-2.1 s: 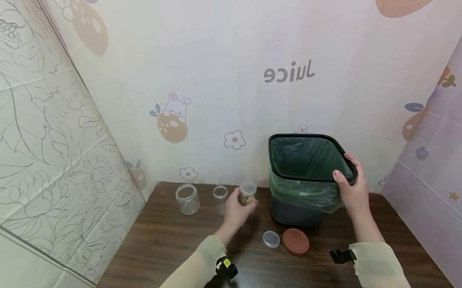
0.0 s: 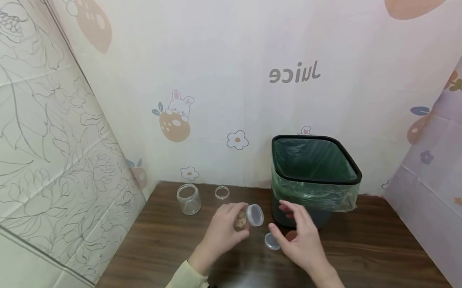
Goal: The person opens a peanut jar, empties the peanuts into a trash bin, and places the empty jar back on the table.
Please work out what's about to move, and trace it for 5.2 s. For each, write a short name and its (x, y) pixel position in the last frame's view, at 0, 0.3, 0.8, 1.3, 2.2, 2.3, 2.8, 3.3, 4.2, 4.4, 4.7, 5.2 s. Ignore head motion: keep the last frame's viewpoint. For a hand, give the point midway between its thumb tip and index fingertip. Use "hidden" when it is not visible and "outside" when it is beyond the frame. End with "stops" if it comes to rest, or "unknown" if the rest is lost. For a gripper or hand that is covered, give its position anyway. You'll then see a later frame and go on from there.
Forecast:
small clear peanut jar: (247, 217) (248, 221) (247, 225) (248, 227) (248, 227) (248, 227) (248, 229) stops
translucent round jar lid: (255, 214) (257, 219) (257, 222) (258, 224) (259, 225) (259, 225) (259, 227) stops
left hand: (255, 219) (255, 223) (254, 227) (254, 229) stops
right hand: (283, 214) (268, 218) (264, 219) (263, 222) (263, 222) (263, 223) (263, 225) (263, 227) (265, 220) stops

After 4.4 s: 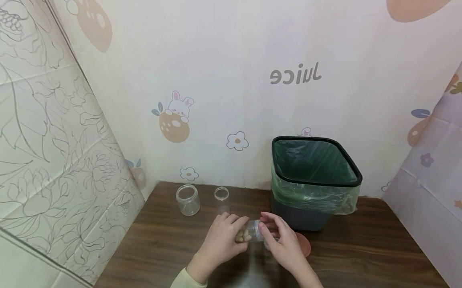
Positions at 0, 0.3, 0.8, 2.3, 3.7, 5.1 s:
right hand: (267, 220) (267, 221) (265, 223) (262, 230) (265, 222) (263, 226)

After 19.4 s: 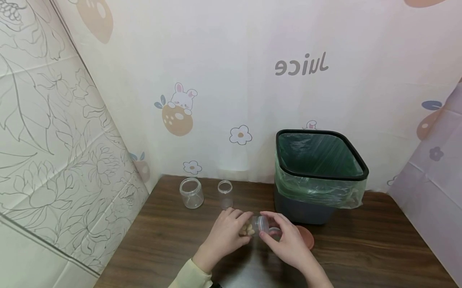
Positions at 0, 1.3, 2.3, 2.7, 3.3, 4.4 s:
small clear peanut jar: (250, 226) (250, 222) (248, 222) (248, 220) (248, 219) (247, 217)
translucent round jar lid: (263, 225) (277, 223) (328, 235) (327, 237) (325, 242) (326, 243)
right hand: (267, 226) (281, 223) (330, 236) (330, 238) (329, 243) (372, 194)

